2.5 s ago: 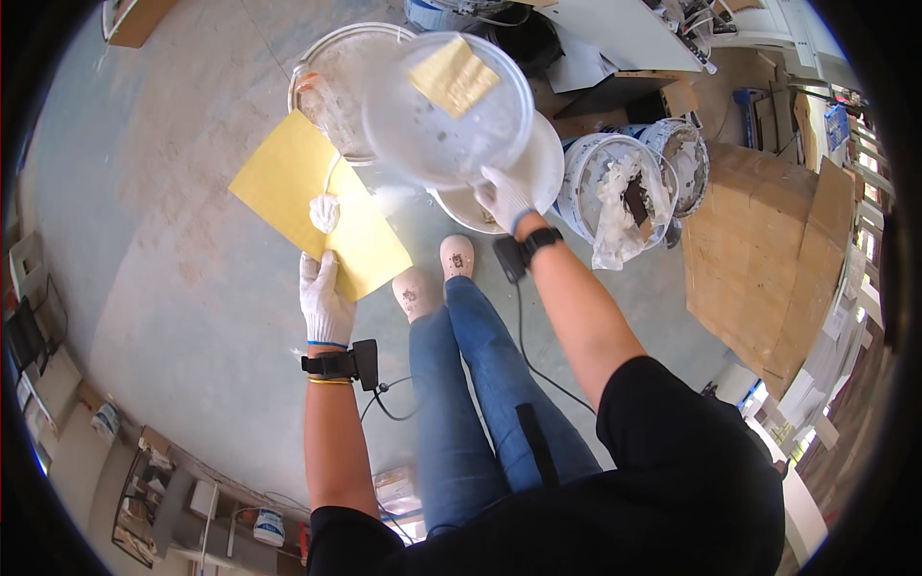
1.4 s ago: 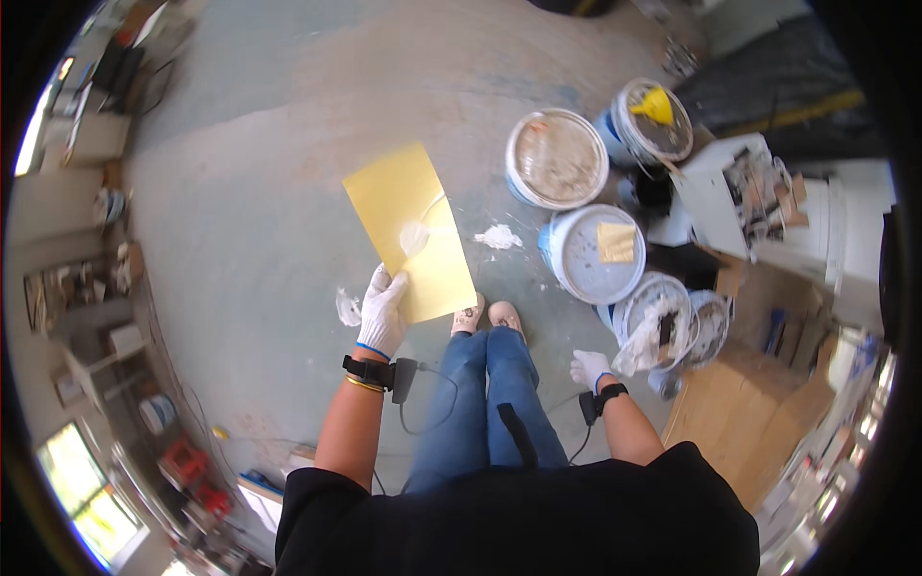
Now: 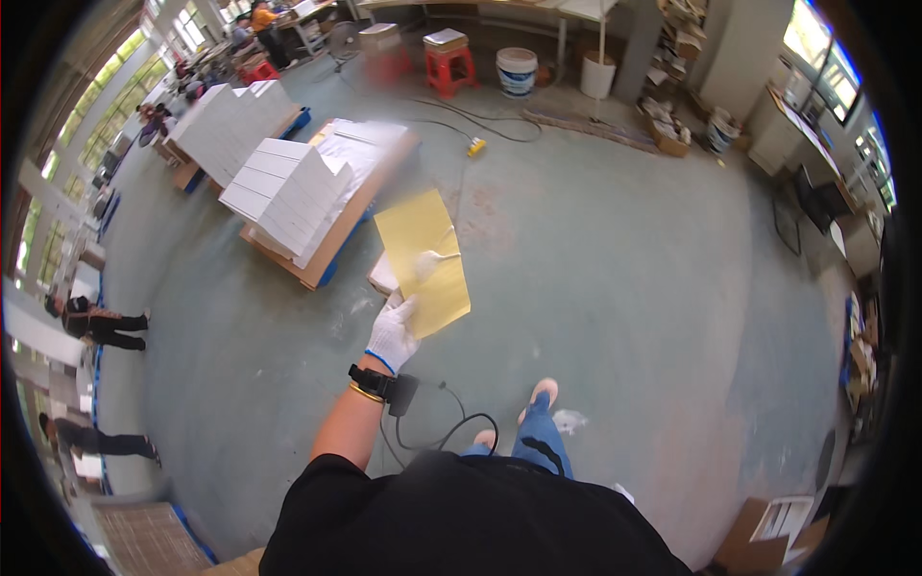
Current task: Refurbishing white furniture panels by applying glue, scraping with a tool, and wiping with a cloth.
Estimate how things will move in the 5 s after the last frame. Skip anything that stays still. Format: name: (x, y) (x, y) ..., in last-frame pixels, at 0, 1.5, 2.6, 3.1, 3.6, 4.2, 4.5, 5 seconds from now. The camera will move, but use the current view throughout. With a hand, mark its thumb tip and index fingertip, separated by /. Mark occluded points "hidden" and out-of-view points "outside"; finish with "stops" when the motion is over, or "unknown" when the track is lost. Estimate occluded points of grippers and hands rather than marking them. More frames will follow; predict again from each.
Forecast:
yellow sheet with a blob of white glue: (424, 262) (353, 67) (329, 19) (323, 9) outside outside outside outside
left hand: (408, 299)/(411, 279) (357, 97)/(355, 94) (327, 32)/(326, 32) (319, 21)/(318, 21) (324, 8)/(324, 8) outside outside outside
right hand: (606, 486)/(607, 489) (587, 186)/(584, 194) (466, 73)/(466, 73) (448, 58)/(448, 59) outside/(407, 2) outside outside outside

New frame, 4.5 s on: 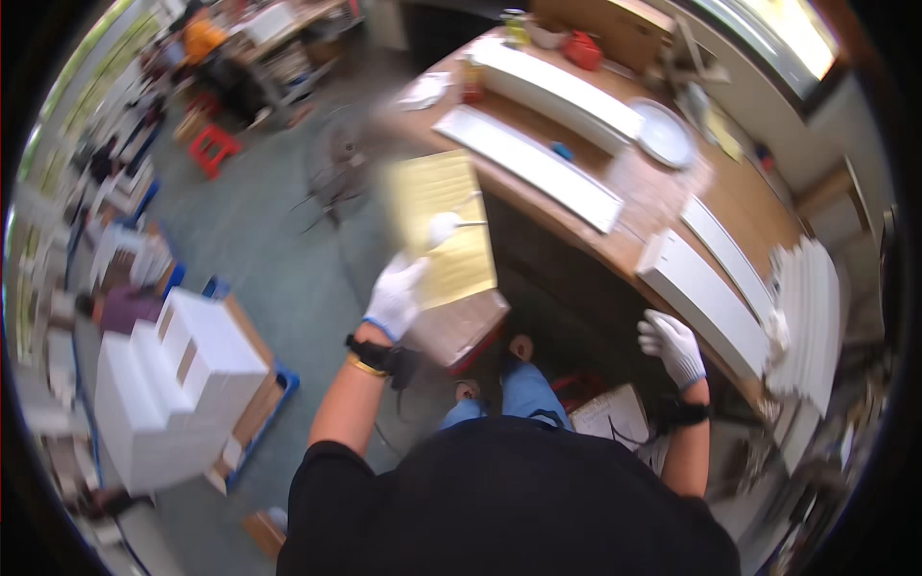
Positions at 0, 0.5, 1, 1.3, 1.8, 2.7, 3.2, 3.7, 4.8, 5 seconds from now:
yellow sheet with a blob of white glue: (441, 228) (538, 164) (638, 186) (661, 192) (649, 138) (680, 163) (664, 185) (672, 170) stops
round white plastic tray: (660, 134) (660, 134) (660, 134) (660, 134) (660, 134) (674, 170) stops
left hand: (427, 258)/(436, 239) (513, 192)/(516, 178) (615, 196)/(619, 191) (641, 199)/(643, 195) (627, 146)/(629, 141) (661, 167)/(664, 166) (643, 188)/(648, 185) (655, 172)/(644, 165) (428, 113)/(437, 117) (439, 87)/(445, 91)
right hand: (660, 318)/(649, 314) (655, 252)/(642, 253) (672, 246)/(658, 246) (684, 246)/(672, 246) (663, 202)/(666, 194) (659, 211)/(657, 213) (664, 212)/(662, 210) (673, 209)/(667, 207) (651, 238)/(645, 237) (636, 229)/(629, 230)

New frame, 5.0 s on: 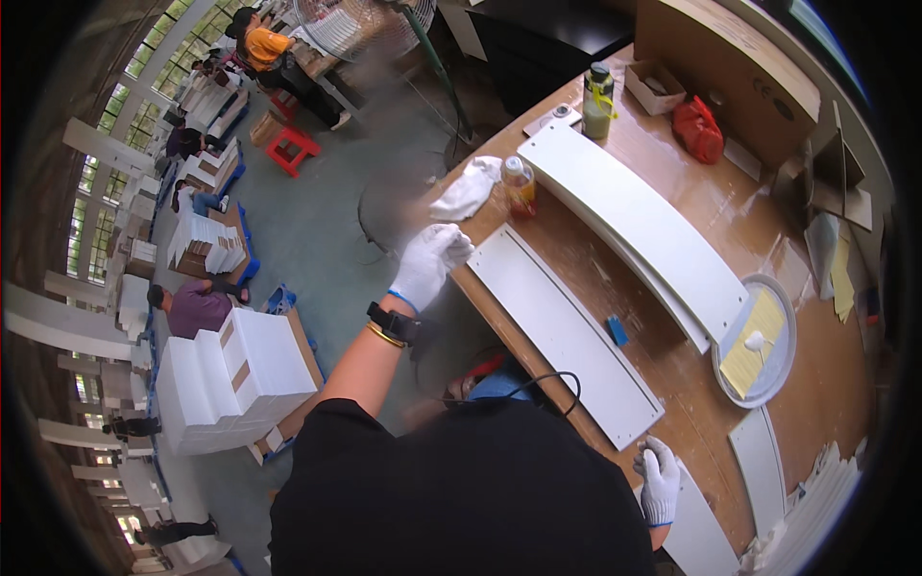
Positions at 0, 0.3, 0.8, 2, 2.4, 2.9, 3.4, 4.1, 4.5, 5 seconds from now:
left hand: (448, 229)/(456, 235) (485, 214)/(492, 222) (517, 304)/(520, 305) (417, 353)/(422, 352) (396, 335)/(403, 339) (377, 318)/(388, 319) (395, 349)/(391, 340) (383, 298)/(384, 291) (391, 299)/(389, 297) (408, 388)/(409, 399)
right hand: (648, 452)/(647, 441) (627, 403)/(653, 376) (586, 362)/(594, 332) (416, 361)/(420, 362) (399, 352)/(404, 354) (400, 353)/(403, 343) (400, 354)/(397, 345) (445, 367)/(443, 359) (568, 450)/(567, 444) (553, 429)/(548, 432)

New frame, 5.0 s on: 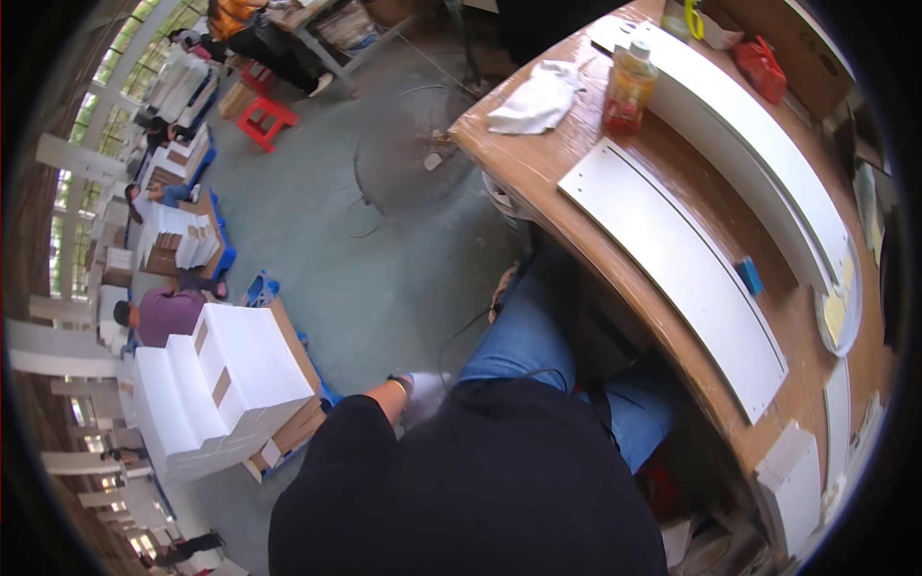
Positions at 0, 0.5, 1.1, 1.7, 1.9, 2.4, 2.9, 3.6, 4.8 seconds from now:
small blue block: (749, 275) (749, 275) (749, 275) (749, 275) (749, 275) (749, 275) (749, 275) (757, 259) (774, 271)
white wiping cloth: (536, 98) (536, 98) (536, 98) (536, 98) (536, 98) (536, 98) (536, 98) (536, 98) (752, 396)
left hand: (448, 385)/(448, 399) (460, 407)/(449, 410) (425, 408)/(415, 422) (443, 350)/(442, 357) (420, 301)/(423, 300) (485, 175)/(481, 156) (587, 178)/(571, 143) (590, 187)/(582, 153) (549, 153)/(558, 113)
right hand: (633, 414)/(626, 419) (626, 429)/(617, 433) (614, 396)/(604, 400) (602, 404)/(591, 405) (606, 422)/(595, 422) (613, 424)/(602, 422) (722, 408)/(723, 385) (757, 263)/(761, 253) (779, 386)/(789, 376)

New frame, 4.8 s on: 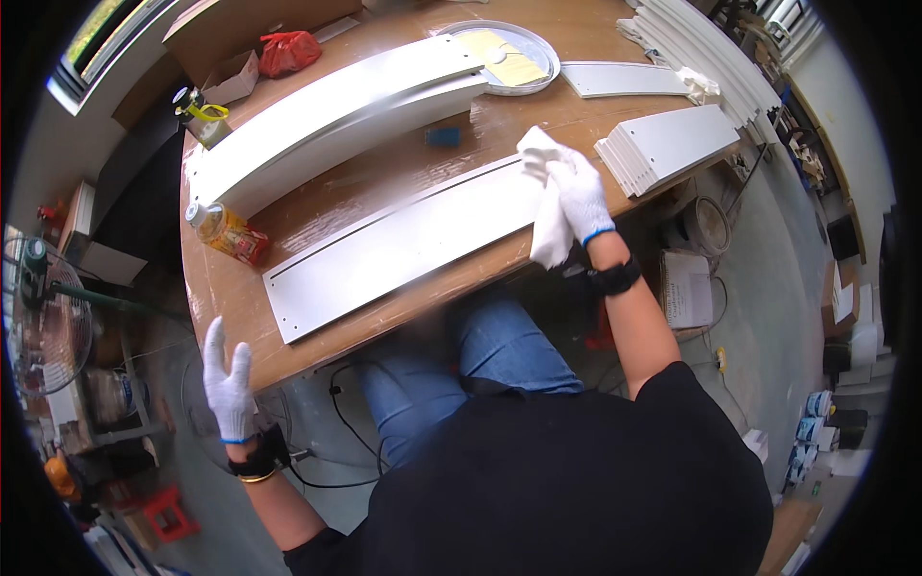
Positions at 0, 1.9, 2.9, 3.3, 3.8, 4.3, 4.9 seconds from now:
white wiping cloth: (547, 199) (329, 391) (210, 318) (225, 303) stops
thin metal scraper blade: (348, 182) (348, 182) (338, 189) (335, 191) (529, 155) (567, 168) (543, 163)
left hand: (254, 346)/(225, 317) (243, 363)/(216, 350) (221, 325)/(197, 305) (259, 333)/(226, 313) (320, 330)/(297, 313) (313, 329)/(292, 312) (313, 331)/(288, 313)
right hand: (547, 167)/(543, 152) (294, 385)/(275, 380) (353, 185)/(355, 178) (352, 194)/(352, 188) (534, 173)/(535, 163) (563, 178)/(565, 165) (560, 172)/(548, 164)

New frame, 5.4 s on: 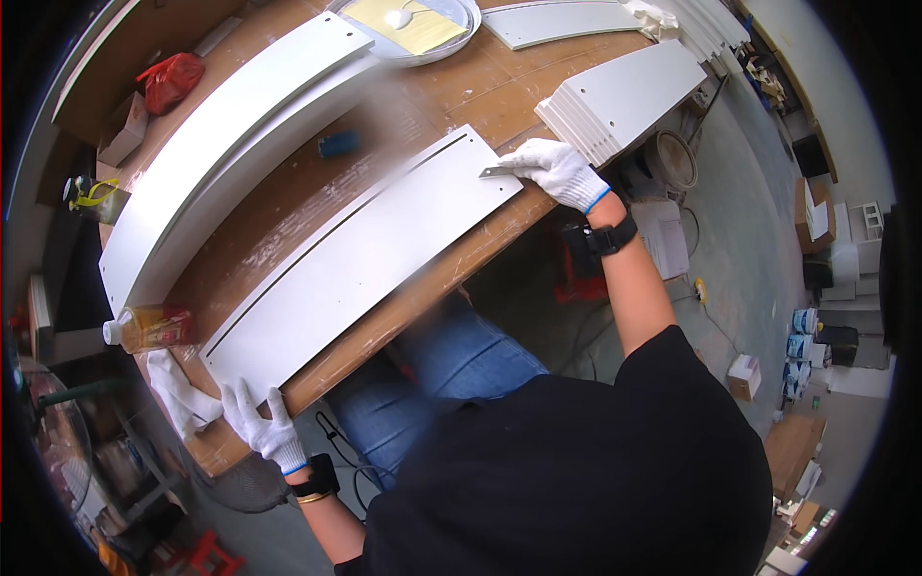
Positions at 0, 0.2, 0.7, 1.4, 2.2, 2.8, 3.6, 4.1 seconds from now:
thin metal scraper blade: (497, 171) (491, 168) (497, 150) (259, 290) (292, 255) (320, 229) (367, 190) hidden
left hand: (266, 391)/(237, 382) (265, 392)/(236, 383) (269, 395)/(244, 386) (261, 404)/(245, 399) (253, 396)/(241, 392) (256, 396)/(242, 392) (261, 397)/(246, 392) (272, 409)/(236, 404)
right hand: (517, 172)/(497, 161) (516, 172)/(496, 160) (521, 163)/(510, 146) (287, 286)/(274, 278) (248, 322)/(238, 312) (323, 246)/(319, 230) (364, 213)/(360, 198) (231, 358)/(225, 354)

